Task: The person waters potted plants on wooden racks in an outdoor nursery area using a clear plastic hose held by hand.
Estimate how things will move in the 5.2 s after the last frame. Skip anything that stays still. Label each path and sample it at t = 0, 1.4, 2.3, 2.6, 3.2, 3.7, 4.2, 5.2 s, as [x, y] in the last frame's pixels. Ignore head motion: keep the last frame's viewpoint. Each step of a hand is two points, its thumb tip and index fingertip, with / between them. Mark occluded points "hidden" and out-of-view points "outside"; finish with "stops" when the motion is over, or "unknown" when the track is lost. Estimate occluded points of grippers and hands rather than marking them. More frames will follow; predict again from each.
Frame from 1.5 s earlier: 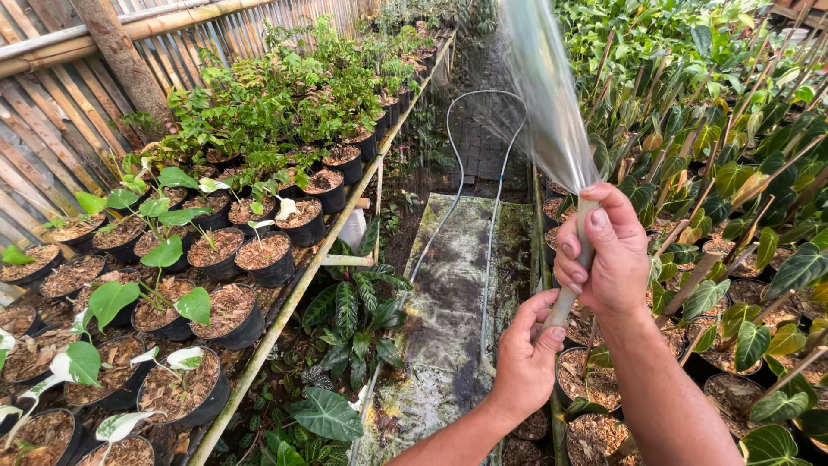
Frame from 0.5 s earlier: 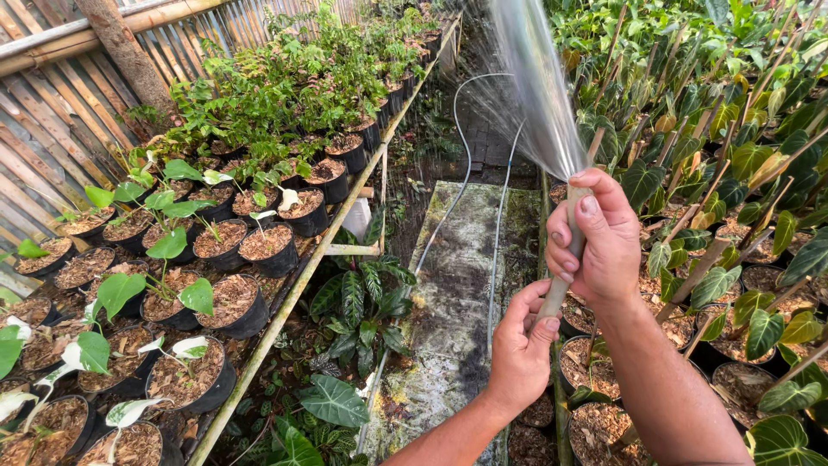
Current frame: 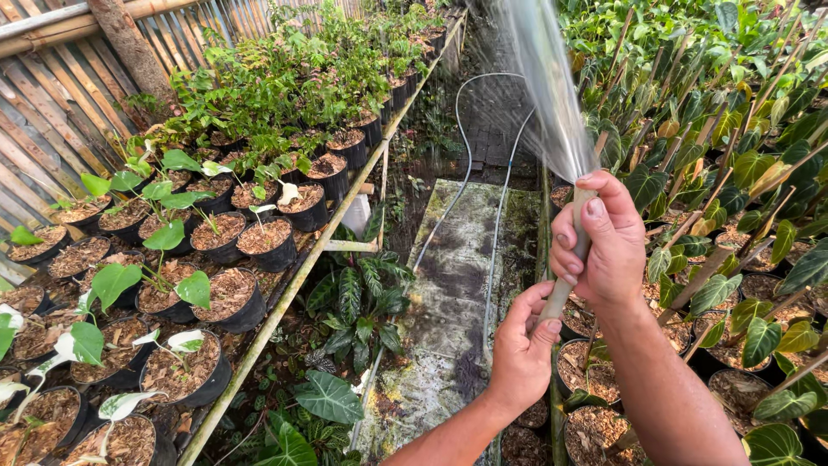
right hand: [597, 201]/[586, 183] [600, 199]/[589, 181] [597, 198]/[585, 180] [599, 201]/[589, 181] [610, 215]/[598, 190] stops

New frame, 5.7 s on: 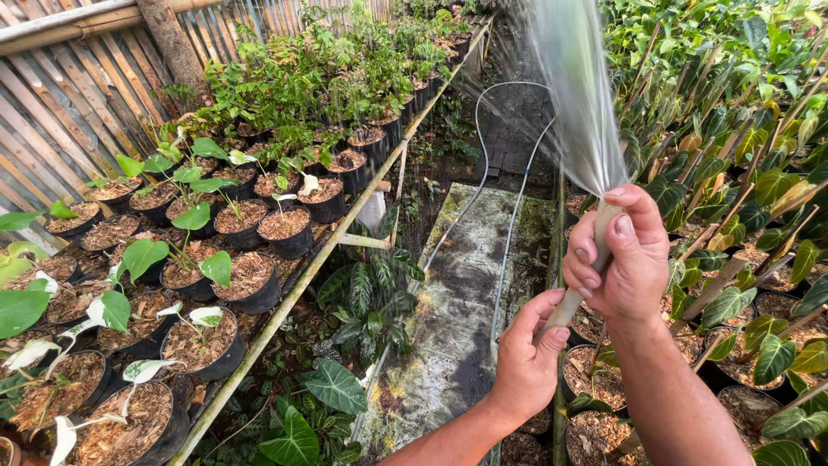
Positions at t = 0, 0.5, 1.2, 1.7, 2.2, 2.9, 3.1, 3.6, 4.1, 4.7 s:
clear plastic garden hose: [572, 298] [571, 301] [557, 312] [455, 374] outside [385, 426] [393, 408] [373, 347] [357, 354] [349, 357]
left hand: [568, 326]/[563, 295] [567, 328]/[560, 297] [556, 339]/[550, 306] [460, 400]/[459, 367] outside [392, 448]/[391, 421] [399, 429]/[397, 405] [377, 357]/[374, 344] [366, 363]/[362, 354] [358, 363]/[355, 357]
right hand: [626, 221]/[615, 197] [625, 225]/[616, 199] [605, 230]/[598, 207] [460, 287]/[455, 272] [329, 411]/[329, 393] [375, 350]/[375, 333] [379, 335]/[376, 321] [361, 291]/[357, 278] [335, 305]/[330, 298] [323, 311]/[318, 303]

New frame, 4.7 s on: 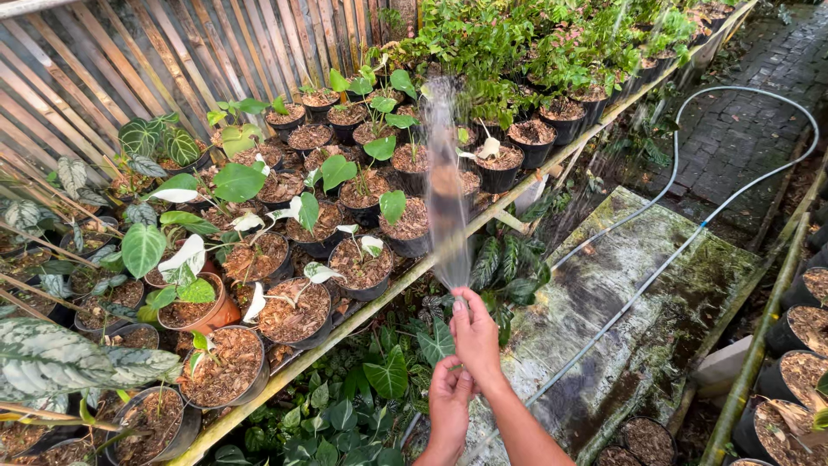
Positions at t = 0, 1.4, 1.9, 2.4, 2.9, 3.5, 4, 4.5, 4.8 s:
clear plastic garden hose: [463, 362] [478, 375] [485, 379] [482, 379] [473, 378] [478, 374] [545, 417] outside outside
left hand: [468, 371]/[466, 362] [482, 384]/[481, 373] [488, 389]/[488, 378] [487, 390]/[486, 380] [475, 388]/[474, 377] [482, 389]/[482, 377] [539, 429]/[544, 416] outside outside
right hand: [457, 306]/[454, 293] [483, 319]/[482, 303] [493, 323]/[493, 308] [485, 324]/[484, 310] [463, 326]/[460, 311] [483, 325]/[482, 309] [592, 381]/[600, 368] outside outside

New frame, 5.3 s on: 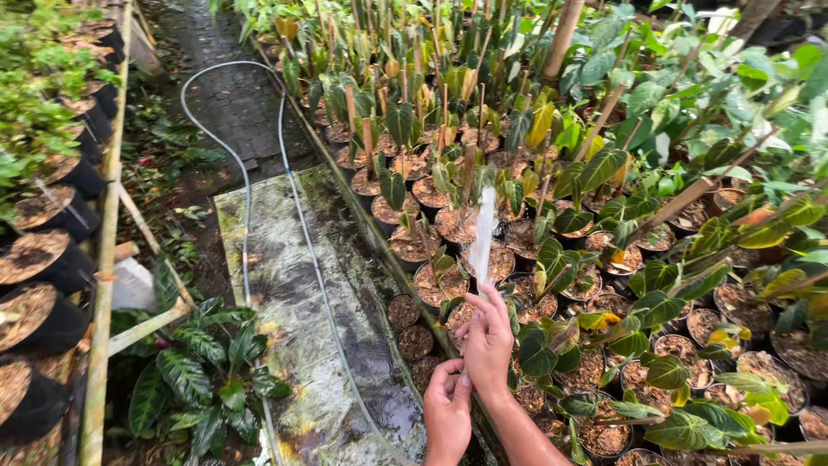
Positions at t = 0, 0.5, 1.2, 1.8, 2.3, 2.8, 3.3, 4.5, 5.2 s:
clear plastic garden hose: [467, 369] [454, 366] [412, 379] [432, 405] [441, 413] [428, 423] [423, 430] [426, 425] [423, 421]
left hand: [468, 375]/[468, 365] [457, 377]/[459, 367] [416, 391]/[418, 381] [436, 414]/[440, 400] [442, 422]/[448, 408] [432, 429]/[438, 417] [427, 436]/[433, 425] [432, 433]/[435, 421] [428, 432]/[430, 419]
right hand: [475, 315]/[467, 298] [466, 320]/[454, 311] [419, 334]/[404, 327] [445, 356]/[428, 350] [456, 366]/[439, 357] [446, 374]/[429, 365] [442, 381]/[425, 371] [433, 374]/[416, 370] [427, 374]/[410, 369]

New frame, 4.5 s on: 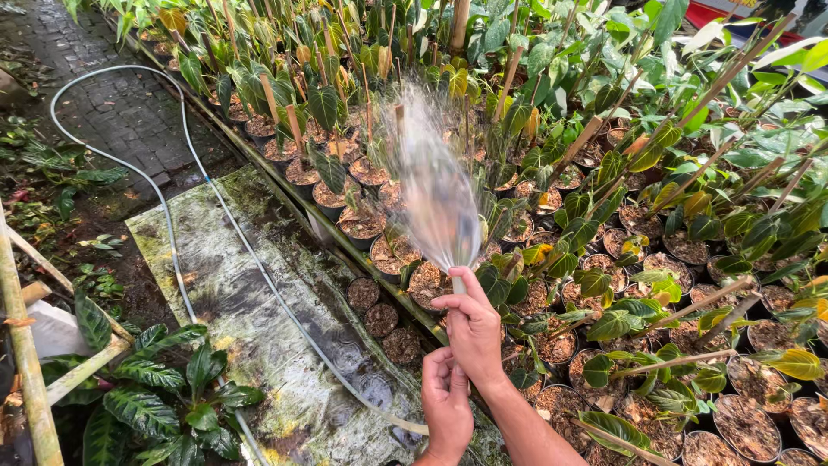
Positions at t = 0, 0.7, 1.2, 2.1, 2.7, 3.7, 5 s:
clear plastic garden hose: [455, 355] [451, 353] [444, 353] [409, 351] [405, 353] [459, 398] [443, 406]
left hand: [460, 363]/[458, 353] [457, 363]/[454, 353] [451, 363]/[448, 353] [419, 368]/[415, 357] [412, 374]/[413, 364] [460, 405]/[454, 394] [449, 405]/[444, 396]
right hand: [452, 306]/[436, 306] [447, 307]/[431, 306] [437, 306]/[421, 307] [409, 307]/[391, 305] [416, 315]/[399, 306] [442, 346]/[428, 354] [433, 343]/[416, 347]

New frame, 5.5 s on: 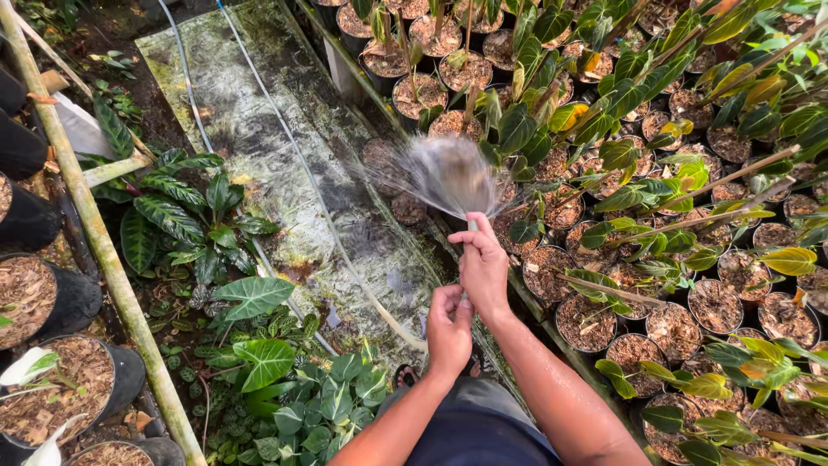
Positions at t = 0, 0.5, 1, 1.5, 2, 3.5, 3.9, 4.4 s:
clear plastic garden hose: [464, 291] [510, 323] [520, 319] [451, 303] [455, 298] [480, 333] [502, 322] [629, 380]
left hand: [468, 300]/[465, 294] [513, 325]/[510, 316] [523, 327]/[520, 316] [460, 314]/[457, 307] [462, 310]/[459, 301] [483, 343]/[480, 333] [506, 330]/[499, 322] [621, 393]/[608, 379]
right hand: [469, 244]/[453, 245] [536, 271]/[522, 269] [539, 274]/[527, 270] [450, 265]/[433, 265] [452, 257]/[436, 258] [488, 288]/[473, 294] [499, 278]/[488, 287] [640, 342]/[634, 357]

